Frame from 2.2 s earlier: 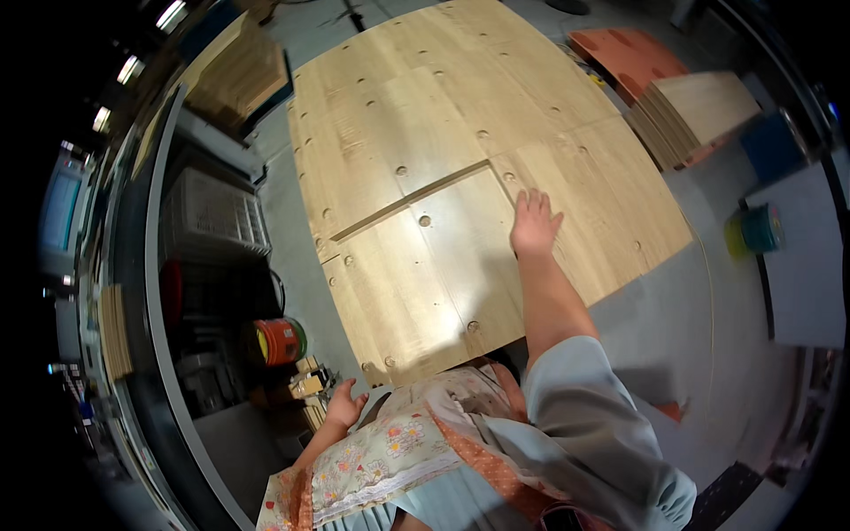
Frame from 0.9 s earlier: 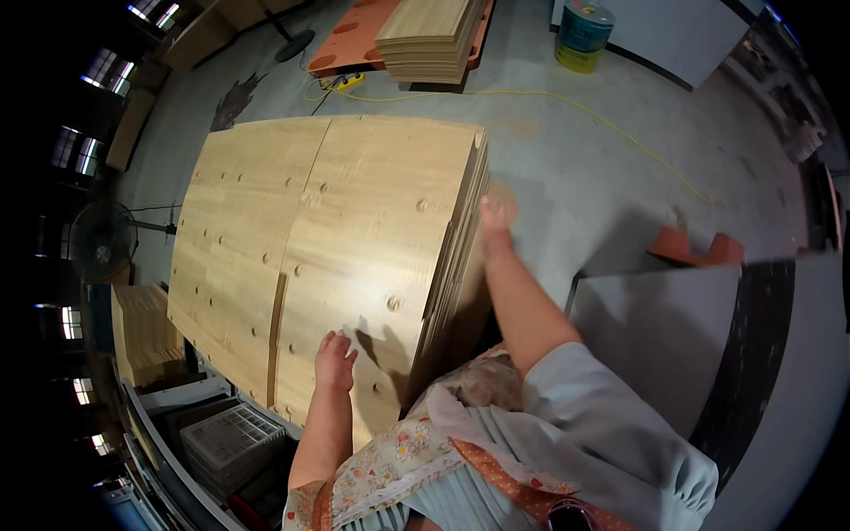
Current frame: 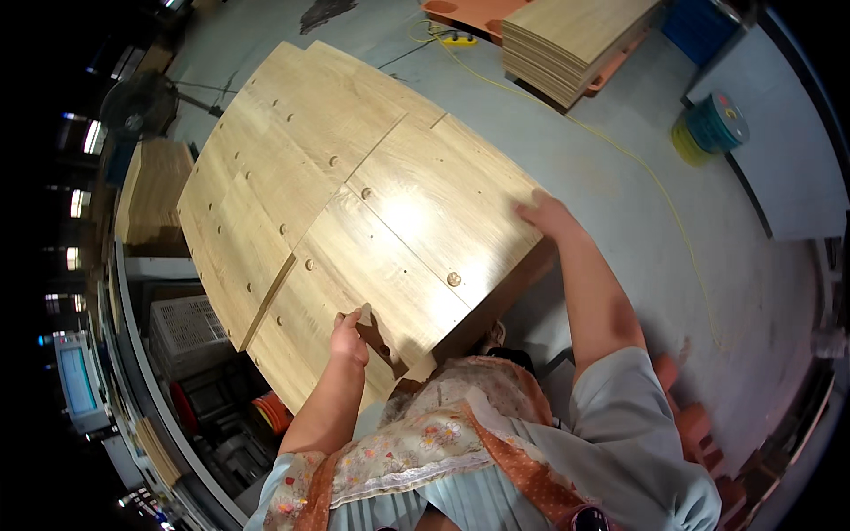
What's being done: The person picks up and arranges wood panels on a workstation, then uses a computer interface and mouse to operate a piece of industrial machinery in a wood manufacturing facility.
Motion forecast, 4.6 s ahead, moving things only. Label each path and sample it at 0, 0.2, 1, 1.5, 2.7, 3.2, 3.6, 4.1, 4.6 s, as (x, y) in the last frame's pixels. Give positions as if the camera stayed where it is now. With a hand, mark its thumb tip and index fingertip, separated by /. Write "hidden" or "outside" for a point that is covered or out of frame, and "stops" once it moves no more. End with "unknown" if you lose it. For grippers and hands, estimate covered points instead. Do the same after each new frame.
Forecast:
left hand: (359, 310)/(346, 310) (361, 312)/(345, 313) (384, 321)/(341, 314) (373, 340)/(343, 325) (270, 509)/(269, 510) (215, 491)/(204, 489) (218, 486)/(210, 485) (246, 527)/(241, 530) outside
right hand: (510, 212)/(535, 195) (499, 225)/(519, 204) (491, 215)/(510, 185) (407, 338)/(395, 296) (321, 384)/(312, 357) (309, 378)/(317, 359) (163, 381)/(166, 376) (178, 442)/(172, 438) (181, 444)/(177, 443)

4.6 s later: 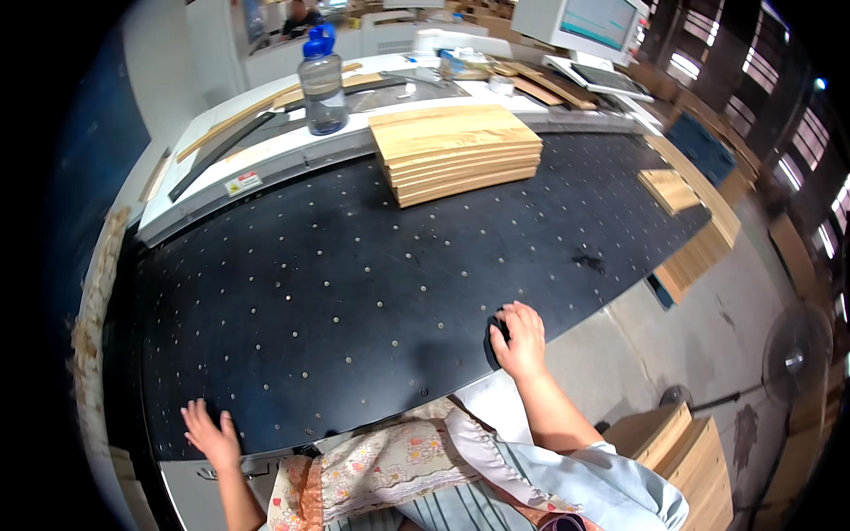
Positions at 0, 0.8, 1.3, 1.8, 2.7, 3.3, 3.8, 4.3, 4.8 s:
left hand: (221, 417)/(196, 402) (184, 421)/(167, 427) (184, 421)/(168, 426) (181, 425)/(167, 431) (176, 415)/(161, 427) stops
right hand: (496, 330)/(501, 316) (491, 336)/(493, 322) (489, 335)/(493, 320) (488, 340)/(490, 328) stops

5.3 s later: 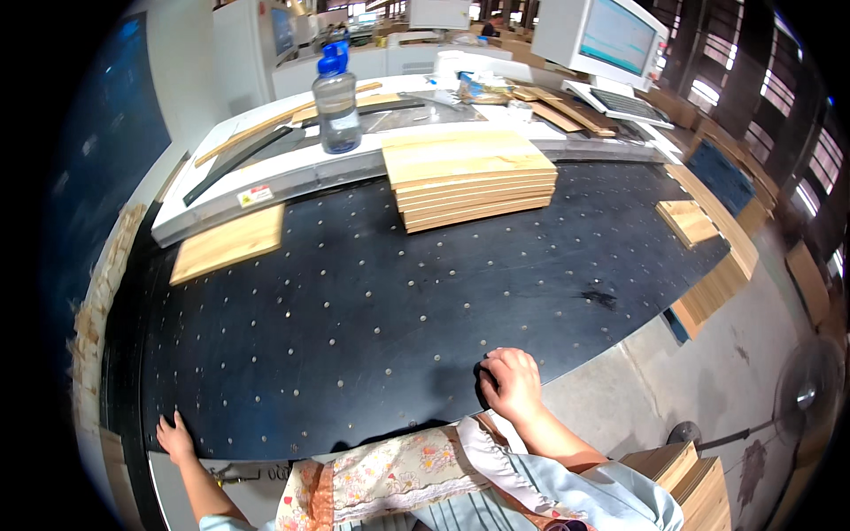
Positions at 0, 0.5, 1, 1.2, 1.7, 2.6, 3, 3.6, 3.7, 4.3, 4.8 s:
wood panel with drilled holes: (228, 244) (228, 244) (237, 237) (228, 254) (268, 372) (365, 368) (376, 394) stops
plain wood panel: (466, 155) (466, 155) (466, 155) (466, 155) (466, 155) (456, 165) (353, 257) (322, 305) (315, 320) (284, 284) (278, 296)
left hand: (177, 411)/(162, 415) (184, 417)/(167, 419) (195, 422)/(172, 416) (196, 424)/(170, 405) (260, 404)/(240, 363) (297, 384)/(272, 355) (298, 306)/(326, 290) (200, 375)/(236, 351) (190, 375)/(221, 352) (142, 356)/(179, 349) (161, 353)/(178, 357)
right hand: (490, 375)/(491, 365) (389, 335)/(380, 308) (310, 257)/(316, 237) (312, 290)/(317, 266) (390, 414)/(385, 379) (394, 208)/(394, 205) (348, 364)/(332, 333) (448, 248)/(469, 200) (439, 259)/(447, 215) (398, 237)/(398, 217) (382, 238)/(378, 234)

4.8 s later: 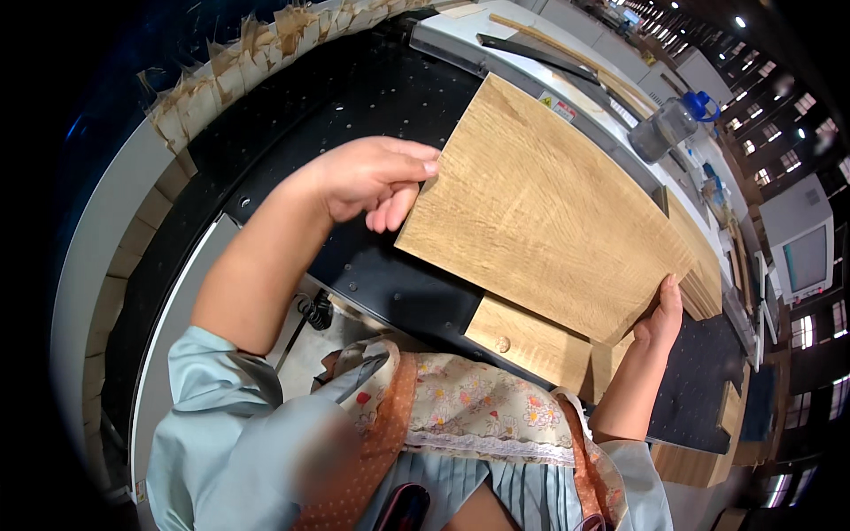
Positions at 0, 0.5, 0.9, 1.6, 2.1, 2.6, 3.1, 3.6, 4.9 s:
plain wood panel: (547, 215) (554, 215) (603, 251) (609, 265) (595, 275) (495, 164) (426, 123) (429, 116) (429, 97)
left hand: (434, 161)/(444, 184) (435, 139)/(429, 161) (398, 135)/(384, 160) (384, 153)/(380, 177) (360, 201)/(372, 149) (318, 138)/(336, 84) (331, 93)/(357, 76) (357, 85)/(379, 75) (455, 150)/(464, 125)
right hand: (672, 274)/(659, 261) (671, 276)/(657, 263) (677, 286)/(669, 272) (682, 274)/(672, 257) (637, 307)/(652, 296) (582, 258)/(613, 230) (568, 243)/(597, 214) (566, 231)/(593, 203) (540, 170)/(546, 166)

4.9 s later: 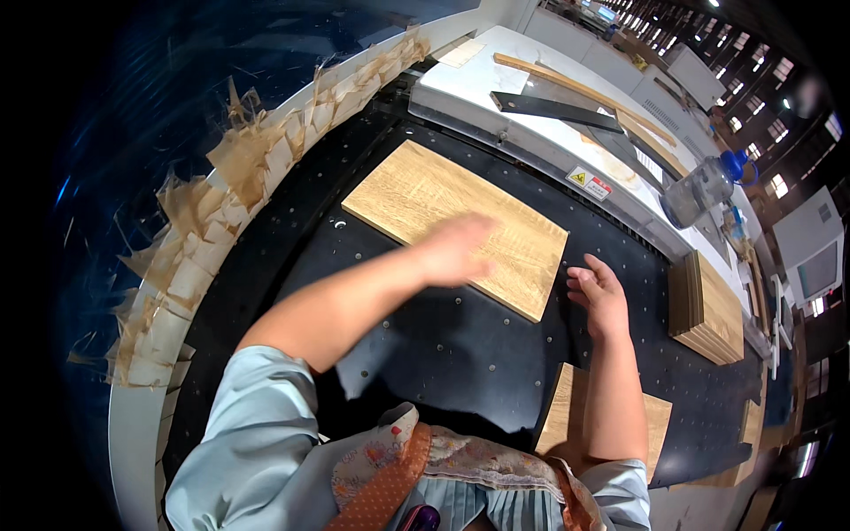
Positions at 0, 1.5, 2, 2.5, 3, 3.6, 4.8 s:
wood panel with drilled holes: (591, 422) (586, 433) (608, 433) (637, 424) hidden hidden (755, 443)
plain wood panel: (458, 226) (451, 159) (482, 184) hidden hidden hidden hidden
left hand: (487, 266)/(491, 226) (501, 228)/(504, 196) (548, 281)/(578, 249) (624, 406)/(646, 390) (667, 476)/(687, 470) (693, 466)/(706, 462) (711, 450)/(718, 435)
right hand: (581, 275)/(583, 261) (632, 466)/(635, 464) (622, 460)/(629, 458) (597, 528)/(597, 523) outside (631, 514)/(629, 511) (738, 436)/(741, 433)

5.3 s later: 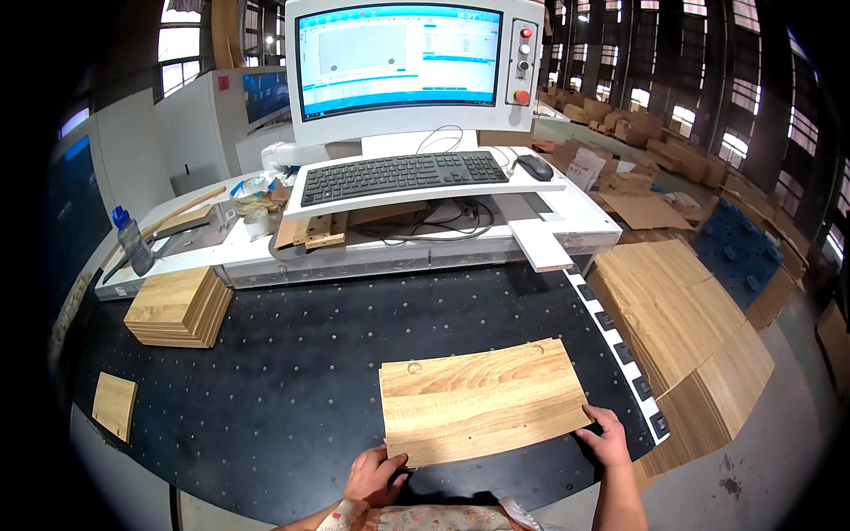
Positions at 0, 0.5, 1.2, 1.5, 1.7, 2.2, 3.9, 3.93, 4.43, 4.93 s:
left hand: (406, 480)/(403, 458) (405, 478)/(400, 455) (402, 474)/(396, 450) (402, 473)/(396, 453) (401, 473)/(396, 451) (400, 475)/(392, 448) (404, 473)/(391, 444) (404, 473)/(391, 443) (408, 487)/(381, 448) (397, 488)/(376, 449)
right hand: (576, 436)/(587, 409) (578, 432)/(593, 404) (579, 432)/(586, 412) (580, 430)/(587, 411) (581, 429)/(588, 411) (579, 432)/(587, 413) (577, 132)/(572, 117) (572, 121)/(569, 106) (526, 169)/(542, 149) (525, 174)/(537, 156)

